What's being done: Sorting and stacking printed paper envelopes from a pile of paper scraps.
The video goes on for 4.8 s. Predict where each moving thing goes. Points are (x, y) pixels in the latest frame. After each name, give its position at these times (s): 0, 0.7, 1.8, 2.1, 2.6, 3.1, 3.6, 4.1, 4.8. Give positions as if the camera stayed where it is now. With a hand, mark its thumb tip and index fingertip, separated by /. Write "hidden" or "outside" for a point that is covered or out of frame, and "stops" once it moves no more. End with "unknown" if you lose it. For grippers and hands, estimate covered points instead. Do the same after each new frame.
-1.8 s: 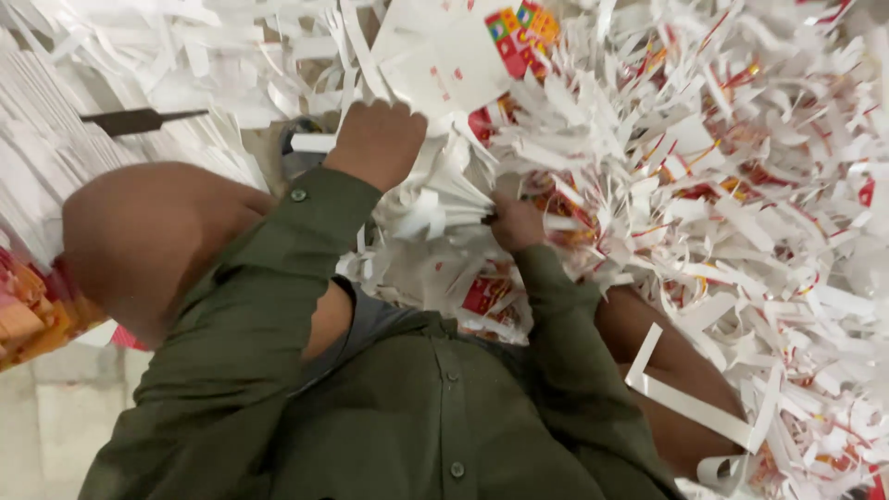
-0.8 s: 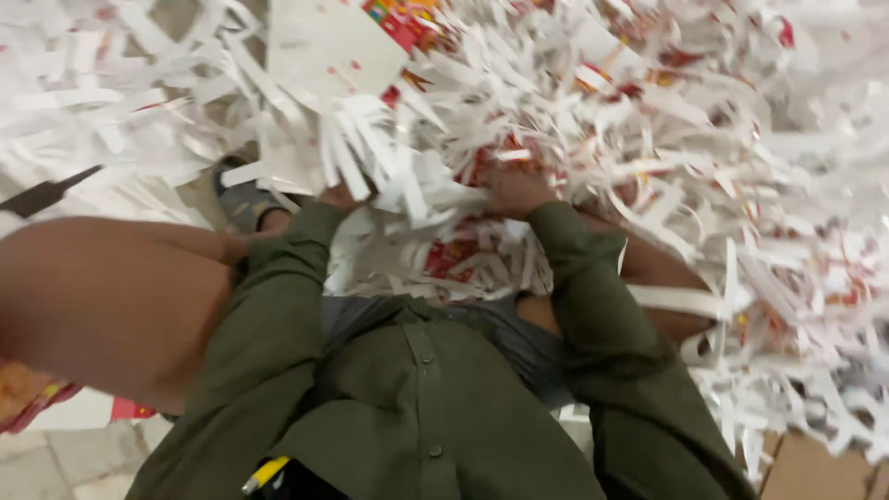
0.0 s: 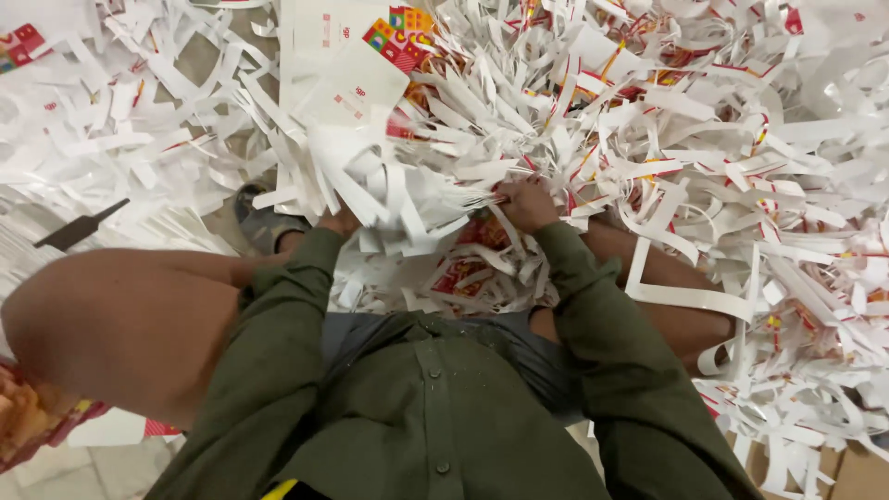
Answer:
bunch of white paper strips: (389, 192) (435, 170) (315, 133) (321, 158) (326, 118) (326, 118) hidden hidden hidden
stack of large die-cut printed sheets with trim: (444, 267) (444, 267) (413, 192) (417, 198) (413, 206) (418, 202) (421, 193) (430, 192) (414, 185)
left hand: (374, 206)/(369, 185) (410, 194)/(414, 189) (322, 166)/(314, 165) (325, 195)/(324, 183) (378, 137)/(369, 101) (403, 178)/(390, 146) (421, 203)/(421, 196) (411, 189)/(408, 182) (395, 197)/(381, 162)
right hand: (496, 199)/(495, 190) (479, 162)/(484, 166) (458, 221)/(469, 205) (455, 227)/(466, 225) (451, 236)/(456, 236) (448, 254)/(463, 256) (456, 236)/(462, 233) (471, 215)/(478, 203) (494, 167)/(508, 171)

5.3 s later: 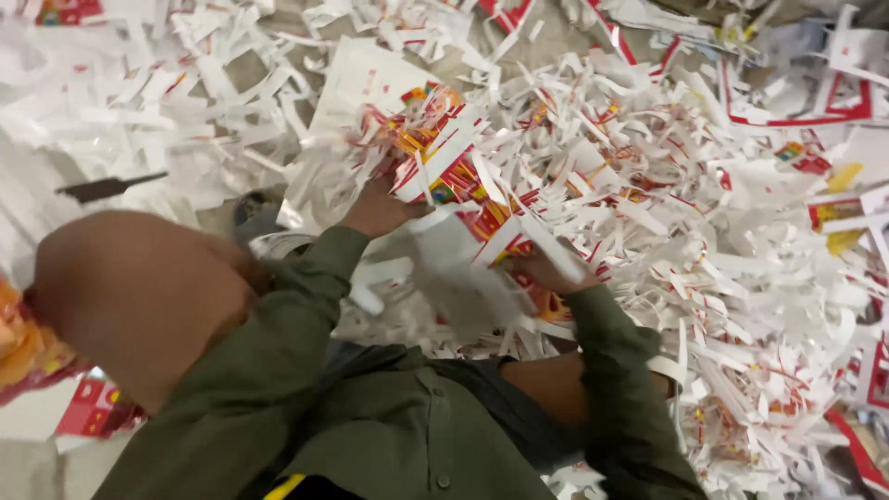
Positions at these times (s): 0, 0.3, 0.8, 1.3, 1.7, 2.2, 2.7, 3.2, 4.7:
stack of large die-cut printed sheets with trim: (465, 229) (526, 251) (561, 312) (558, 325) (570, 365) (594, 336) (592, 365) (607, 396) (626, 364)
left hand: (429, 211)/(412, 178) (464, 213)/(441, 137) (537, 247)/(537, 222) (506, 295)/(485, 279) (498, 317)/(514, 320) (488, 303)/(506, 281) (554, 408)/(534, 378) (535, 414)/(535, 400) (525, 336)/(512, 326)
right hand: (509, 260)/(516, 253) (595, 291)/(602, 283) (659, 341)/(661, 324) (686, 308)/(663, 325) (688, 328)/(674, 329) (801, 343)/(833, 329) (624, 335)/(648, 293) (587, 349)/(592, 343) (682, 344)/(707, 351)

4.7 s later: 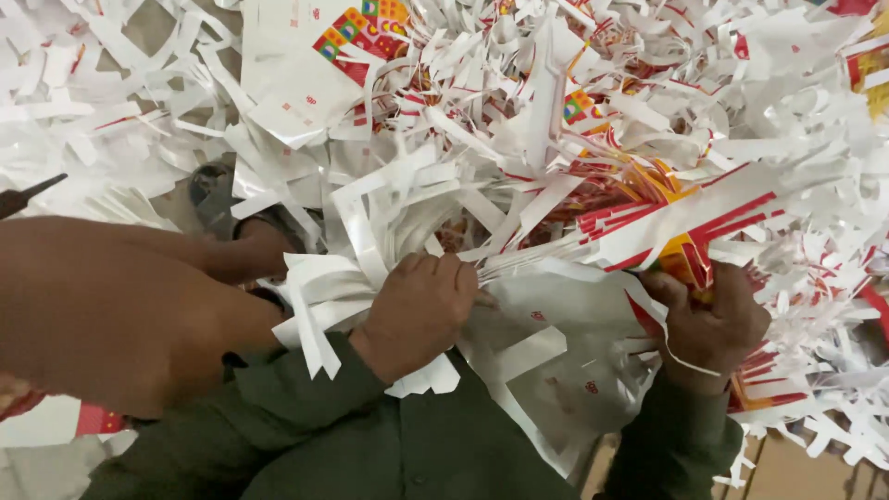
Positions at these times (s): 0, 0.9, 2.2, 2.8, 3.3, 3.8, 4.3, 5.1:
stack of large die-cut printed sheets with trim: (590, 306) (613, 312) (614, 296) (602, 340) (582, 310) (588, 305) (601, 320) (625, 324)
clump of red, yellow and white trimmings: hidden hidden (639, 188) (640, 165) (703, 183) (697, 187) (747, 217) (729, 188)
left hand: (473, 297)/(455, 290) (432, 247)/(432, 255) (525, 308)/(529, 293) (566, 318)/(552, 306) (540, 270)/(544, 264) (555, 272)/(543, 251) (521, 262)/(541, 233) (562, 260)/(540, 229)
right hand: (657, 268)/(686, 272) (782, 293)/(757, 300) (670, 261)/(704, 237) (558, 319)/(555, 240) (642, 350)/(669, 261) (656, 233)/(670, 223) (759, 243)/(763, 231) (790, 296)/(840, 281)

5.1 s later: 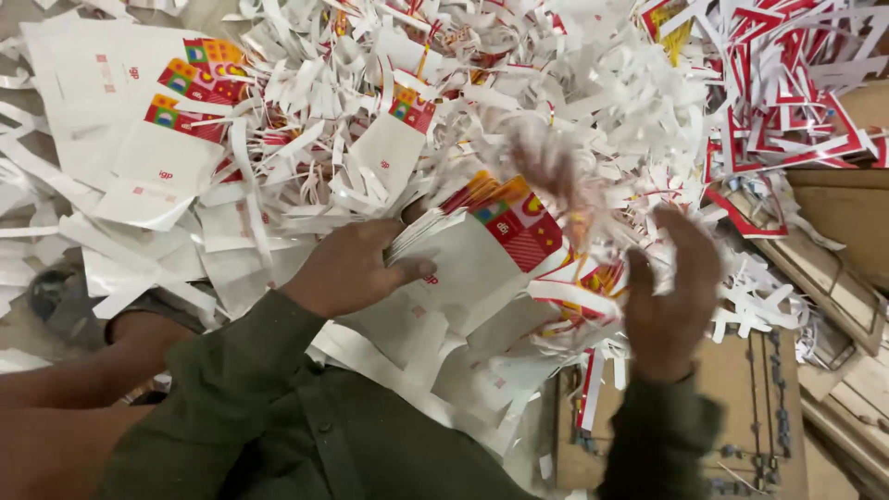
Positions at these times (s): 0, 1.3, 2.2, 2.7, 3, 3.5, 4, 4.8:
stack of large die-cut printed sheets with trim: (507, 312) (535, 324) (536, 314) (573, 316) (608, 332) (631, 348) (611, 288) (589, 295)
stack of white envelopes with colorful band: (472, 257) (450, 284) (421, 301) (458, 275) (469, 289) (482, 293) (467, 292) (411, 319)
left hand: (432, 275)/(407, 248) (439, 282)/(417, 250) (393, 303)/(406, 276) (444, 258)/(446, 223) (469, 258)/(478, 222) (477, 270)/(475, 249) (465, 299)/(456, 267) (403, 319)/(383, 297)
right hand: (623, 243)/(651, 219) (549, 254)/(551, 232) (554, 272)/(556, 252) (558, 262)/(563, 238) (550, 267)/(559, 241) (555, 278)/(567, 250) (549, 272)/(557, 246) (558, 266)/(589, 240)

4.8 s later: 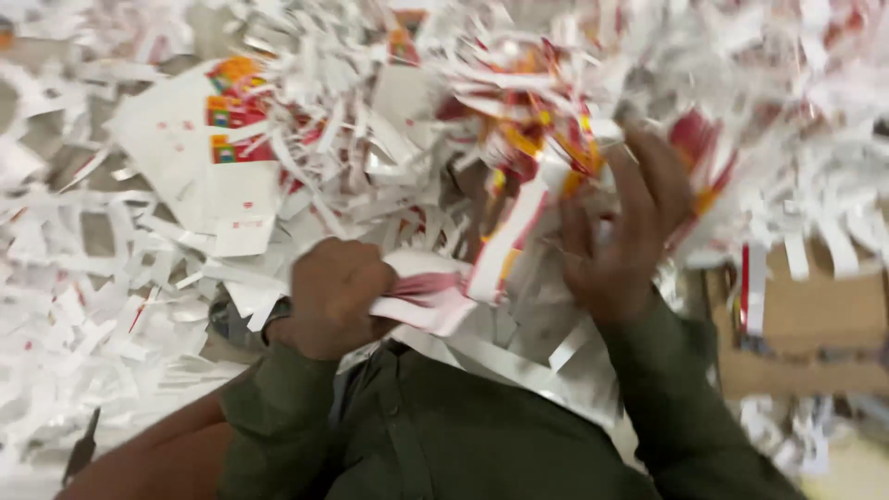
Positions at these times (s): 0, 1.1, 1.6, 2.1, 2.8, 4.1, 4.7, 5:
stack of large die-cut printed sheets with trim: (569, 257) (634, 249) (629, 249) (598, 230) (659, 218) stops
stack of white envelopes with colorful band: (421, 294) (457, 229) (222, 215) (287, 227) (442, 395) (641, 368) (688, 405) (699, 402)
left hand: (415, 295)/(383, 282) (442, 209)/(416, 199) (171, 223)/(142, 265) (267, 251)/(208, 269) (374, 429)/(328, 380) (606, 444)/(585, 335) (609, 429)/(618, 337) (631, 407)/(627, 332)
right hand: (580, 196)/(610, 154) (564, 248)/(544, 233) (588, 261)/(568, 255) (548, 246)/(545, 227) (492, 334)/(503, 245) (620, 291)/(614, 267) (660, 331)/(670, 292) (649, 363)/(684, 313)

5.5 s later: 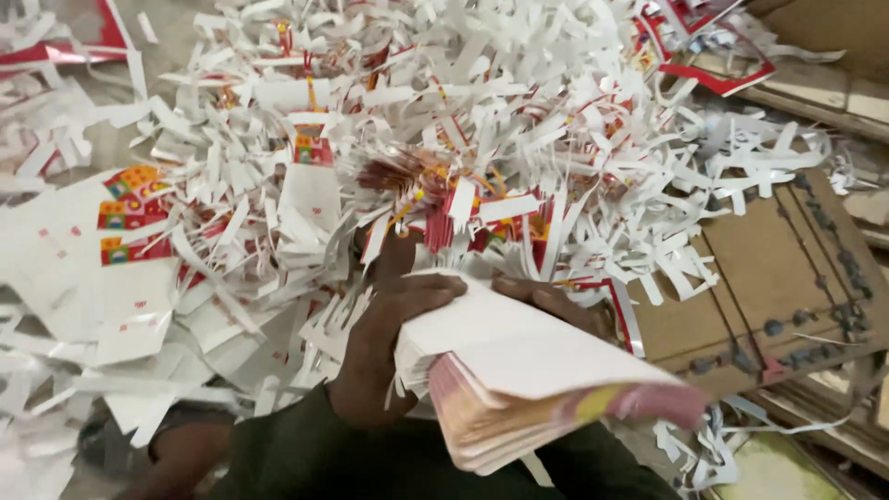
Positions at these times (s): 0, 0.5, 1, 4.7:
stack of white envelopes with colorful band: (521, 368) (537, 271) (451, 240) outside
left hand: (446, 329)/(437, 275) (433, 317)/(414, 267) (293, 305)/(317, 260) outside
right hand: (499, 323)/(503, 287) (490, 294)/(488, 289) (458, 281)/(445, 278) unknown

